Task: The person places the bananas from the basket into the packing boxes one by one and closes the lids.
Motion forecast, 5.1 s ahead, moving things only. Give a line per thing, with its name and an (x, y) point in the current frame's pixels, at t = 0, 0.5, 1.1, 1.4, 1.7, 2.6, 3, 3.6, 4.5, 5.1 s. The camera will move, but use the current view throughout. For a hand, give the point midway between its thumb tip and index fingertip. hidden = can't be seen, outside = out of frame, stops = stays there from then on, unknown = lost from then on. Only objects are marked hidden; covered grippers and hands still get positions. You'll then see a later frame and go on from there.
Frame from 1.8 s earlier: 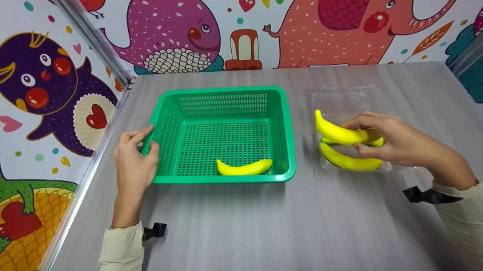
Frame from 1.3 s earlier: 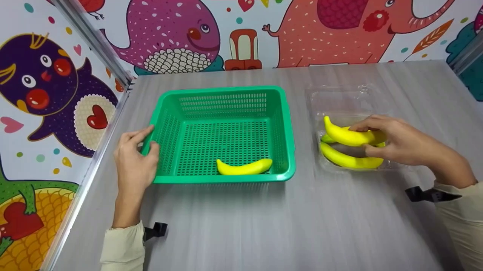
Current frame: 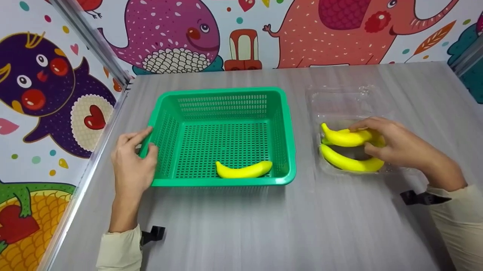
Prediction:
yellow banana with green tip: (352, 139) (358, 149) (365, 153) stops
right hand: (357, 143) (354, 143) (348, 136) (336, 134) (321, 135) (262, 156) (249, 162) (242, 174) (245, 176) (243, 171)

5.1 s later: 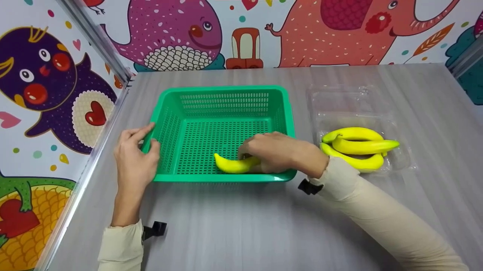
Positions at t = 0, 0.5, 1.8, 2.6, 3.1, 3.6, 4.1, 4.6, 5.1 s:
yellow banana: (241, 166) (243, 159) (258, 141) (298, 141) (325, 149) (346, 157) (350, 156) stops
right hand: (244, 168) (249, 162) (266, 150) (304, 149) (327, 157) (349, 163) (357, 164) (361, 163) (366, 162)

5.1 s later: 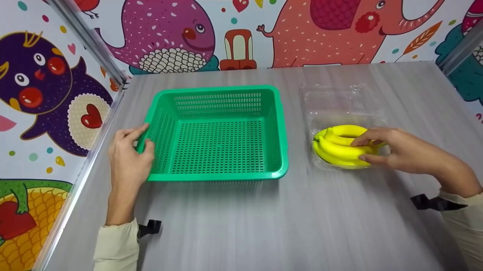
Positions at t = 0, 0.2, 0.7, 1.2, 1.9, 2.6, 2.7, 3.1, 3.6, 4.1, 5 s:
left hand: (148, 135) (147, 135) (171, 121) (242, 115) (321, 113) (336, 93) (335, 92) (325, 97) (320, 103) (315, 108) (312, 103)
right hand: (357, 159) (361, 155) (374, 136) (380, 124) (372, 116) (375, 112) (376, 113) (379, 110) (378, 110) (376, 110) (377, 104)

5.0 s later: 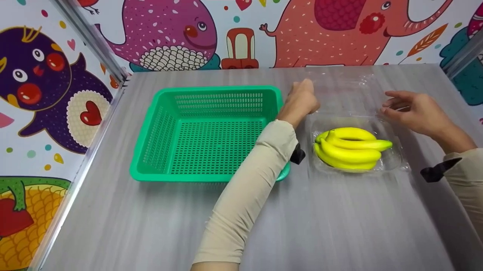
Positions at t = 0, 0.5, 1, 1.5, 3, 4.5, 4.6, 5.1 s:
clear plastic clamshell box: (351, 126) (351, 122) (354, 120) (357, 122) (360, 137) (359, 142) stops
left hand: (315, 105) (314, 102) (318, 100) (316, 99) (319, 125) (320, 167) (318, 169) (317, 174)
right hand: (380, 107) (383, 103) (388, 100) (393, 103) (411, 122) (406, 151) stops

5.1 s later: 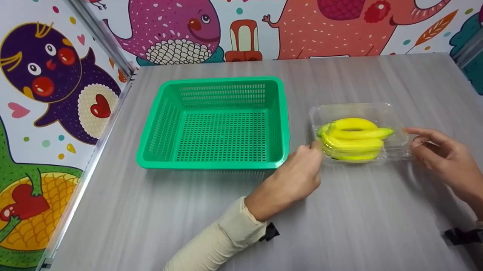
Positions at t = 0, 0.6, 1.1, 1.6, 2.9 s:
left hand: (317, 163) (325, 165) (323, 158) (321, 158) (334, 192)
right hand: (409, 142) (407, 149) (403, 160) (403, 162) (410, 152)

